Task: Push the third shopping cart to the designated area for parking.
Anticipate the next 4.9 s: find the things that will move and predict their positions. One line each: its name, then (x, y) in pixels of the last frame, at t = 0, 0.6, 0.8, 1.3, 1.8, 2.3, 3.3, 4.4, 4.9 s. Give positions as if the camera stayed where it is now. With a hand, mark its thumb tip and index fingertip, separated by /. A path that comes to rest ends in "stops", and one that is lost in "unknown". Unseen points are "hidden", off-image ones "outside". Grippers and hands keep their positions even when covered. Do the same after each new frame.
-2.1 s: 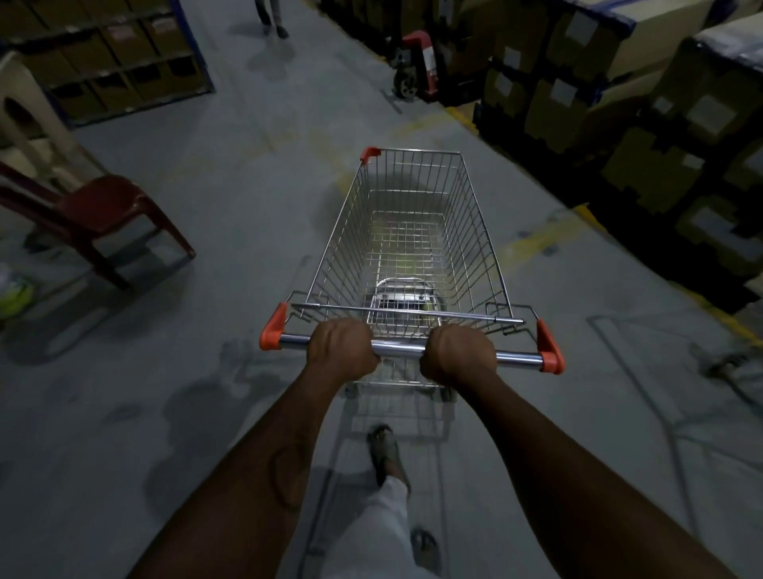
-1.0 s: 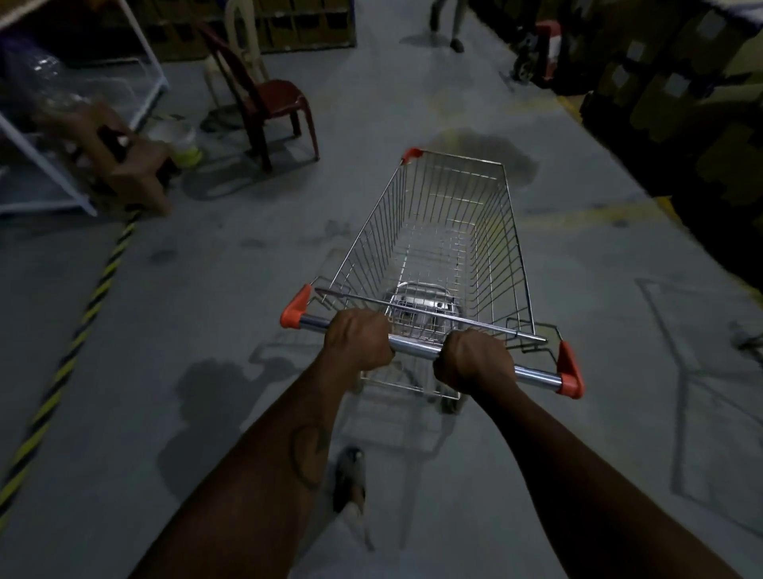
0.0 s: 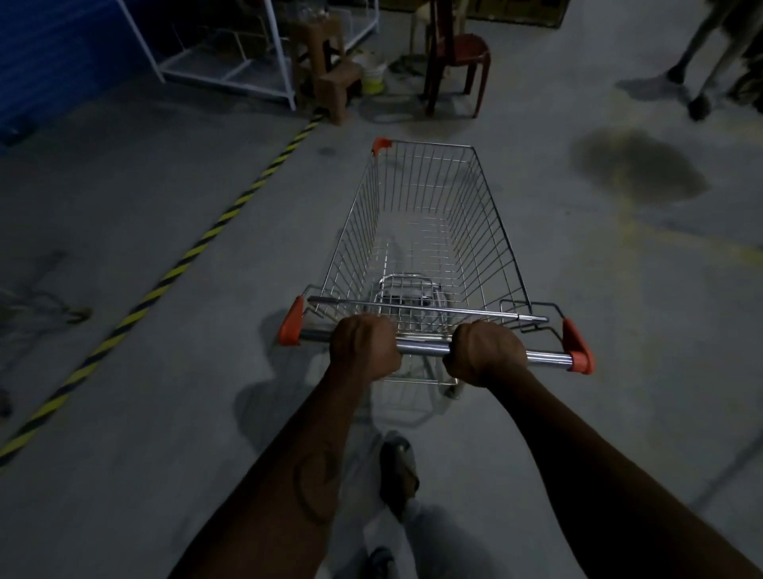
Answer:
wire shopping cart with red handle ends: (420, 251) (418, 298) (443, 300) (389, 251) (253, 188) (159, 138) outside outside outside
left hand: (389, 359)/(383, 348) (411, 417)/(395, 406) (428, 412)/(411, 403) (396, 353)/(393, 363) (302, 266)/(291, 272) (209, 212)/(198, 218) (46, 129)/(36, 136) outside outside
right hand: (455, 358)/(464, 349) (472, 402)/(475, 383) (486, 395)/(485, 377) (446, 324)/(443, 312) (336, 238)/(339, 231) (235, 183)/(244, 182) (75, 112)/(79, 112) outside outside

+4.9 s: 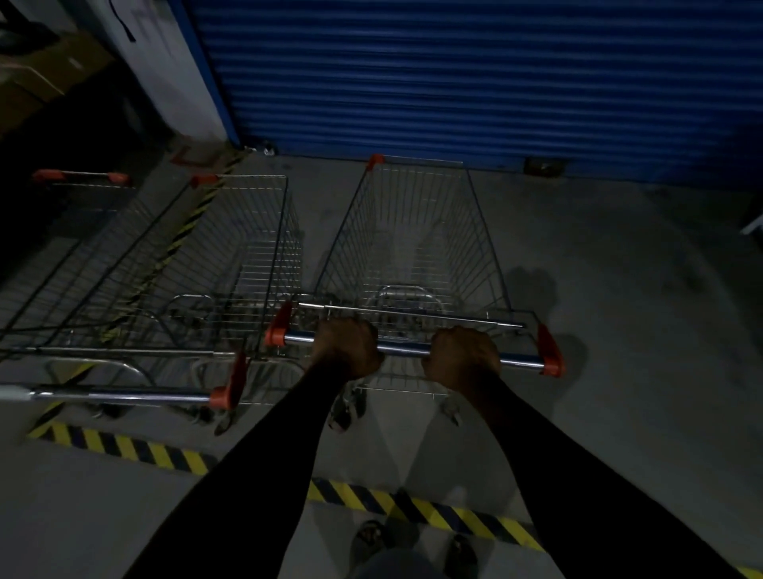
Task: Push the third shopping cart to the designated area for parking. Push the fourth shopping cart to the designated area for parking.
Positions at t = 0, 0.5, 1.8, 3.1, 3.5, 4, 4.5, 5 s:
wire shopping cart with red handle ends: (411, 260) (397, 269) outside hidden hidden hidden hidden hidden
left hand: (380, 353)/(361, 341) (376, 381)/(364, 368) outside unknown
right hand: (431, 358)/(439, 351) (429, 384)/(447, 375) outside unknown

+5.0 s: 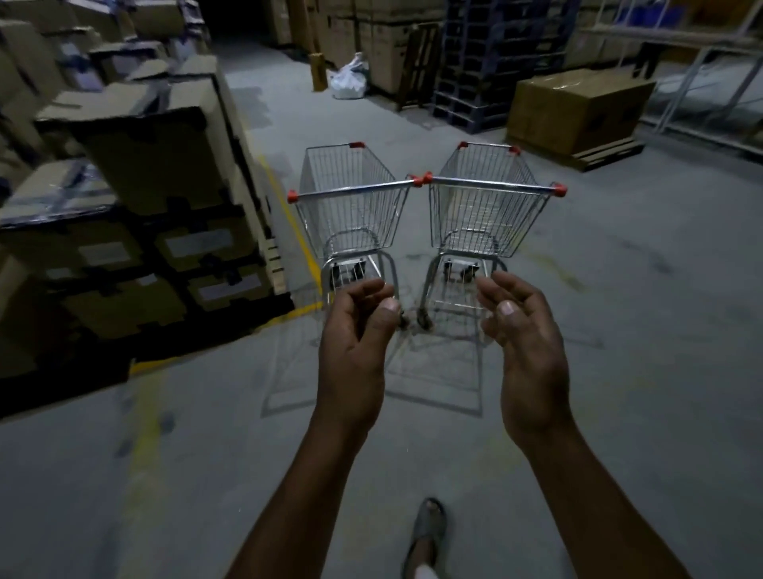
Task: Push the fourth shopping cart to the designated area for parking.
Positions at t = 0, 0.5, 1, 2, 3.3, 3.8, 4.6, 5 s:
wire shopping cart with two red front corners: (483, 215) (483, 215) (483, 215) (477, 217) (599, 373) (695, 577) outside hidden
left hand: (392, 307)/(389, 284) (465, 133)/(461, 128) (485, 113)/(486, 106) (488, 198)/(478, 200) (543, 423)/(530, 406) outside outside unknown
right hand: (504, 310)/(496, 278) (530, 141)/(526, 133) (529, 109)/(530, 103) (526, 197)/(527, 199) (617, 472)/(633, 478) outside outside unknown

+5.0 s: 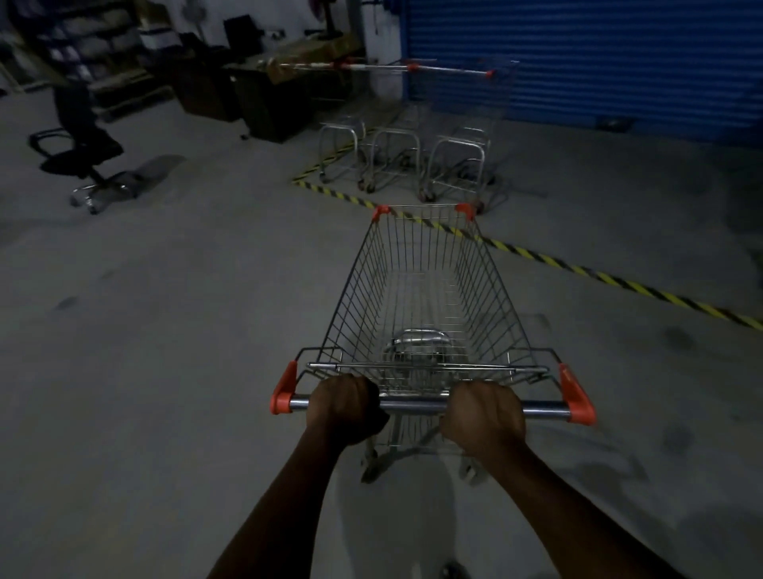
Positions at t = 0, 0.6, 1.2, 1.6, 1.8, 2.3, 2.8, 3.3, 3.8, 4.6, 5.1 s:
wire shopping cart with two red front corners: (423, 310) (511, 231) (549, 173) (567, 149) (572, 139) (566, 123) (571, 110) (562, 101) (562, 102) (559, 115) (556, 117)
left hand: (380, 401)/(362, 396) (466, 261)/(454, 257) (511, 182)/(500, 179) (547, 142)/(537, 144) (558, 133)/(546, 134) (555, 104)/(543, 110) (551, 88)/(544, 91) (550, 78)/(543, 81) (539, 72)/(533, 75) stops
right hand: (455, 418)/(460, 410) (518, 271)/(525, 271) (557, 177)/(563, 181) (582, 141)/(586, 144) (591, 124)/(594, 129) (582, 101)/(585, 104) (577, 87)/(580, 89) (573, 76)/(576, 78) (561, 74)/(567, 77) stops

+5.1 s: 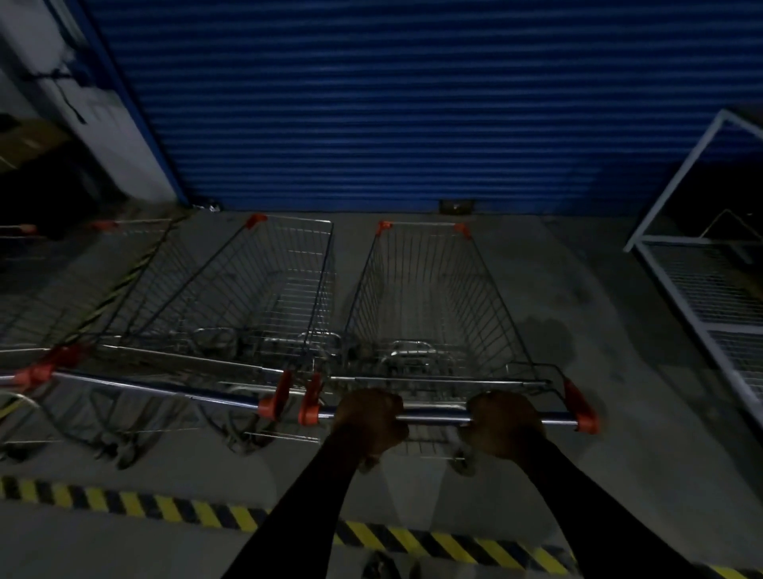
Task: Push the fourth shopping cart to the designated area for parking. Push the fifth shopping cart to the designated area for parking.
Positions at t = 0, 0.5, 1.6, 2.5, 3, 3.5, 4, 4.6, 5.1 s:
left hand: (407, 428)/(395, 414) (443, 435)/(418, 400) unknown
right hand: (463, 432)/(476, 420) (501, 425)/(501, 403) unknown

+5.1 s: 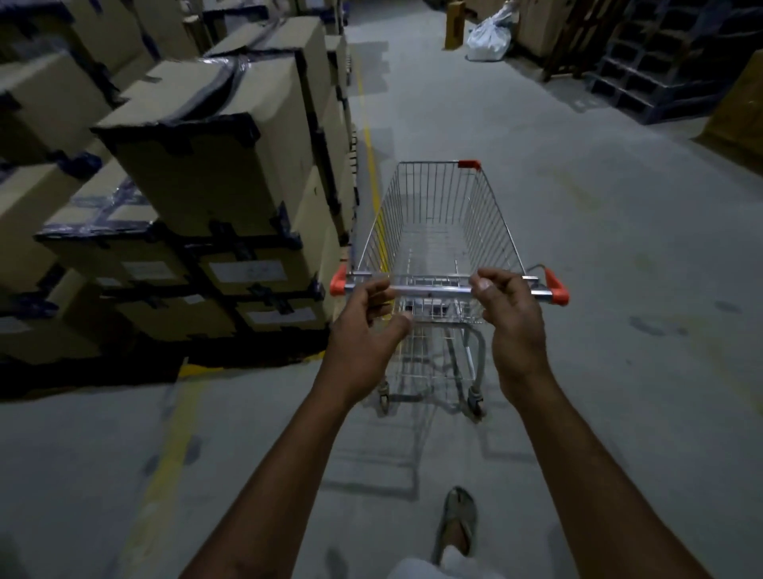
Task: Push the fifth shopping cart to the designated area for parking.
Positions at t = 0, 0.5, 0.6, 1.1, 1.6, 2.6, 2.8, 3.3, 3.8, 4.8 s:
wire shopping cart with red handle ends: (435, 251) (440, 226) (438, 227) (424, 258) (430, 321) outside outside outside hidden hidden
left hand: (411, 316)/(394, 286) (419, 316)/(411, 281) (417, 318)/(413, 283) (407, 346)/(395, 338) (376, 418)/(373, 405) outside outside outside unknown
right hand: (479, 286)/(475, 278) (443, 313)/(446, 295) (446, 309)/(450, 297) (454, 342)/(463, 338) (436, 434)/(455, 431) outside outside unknown

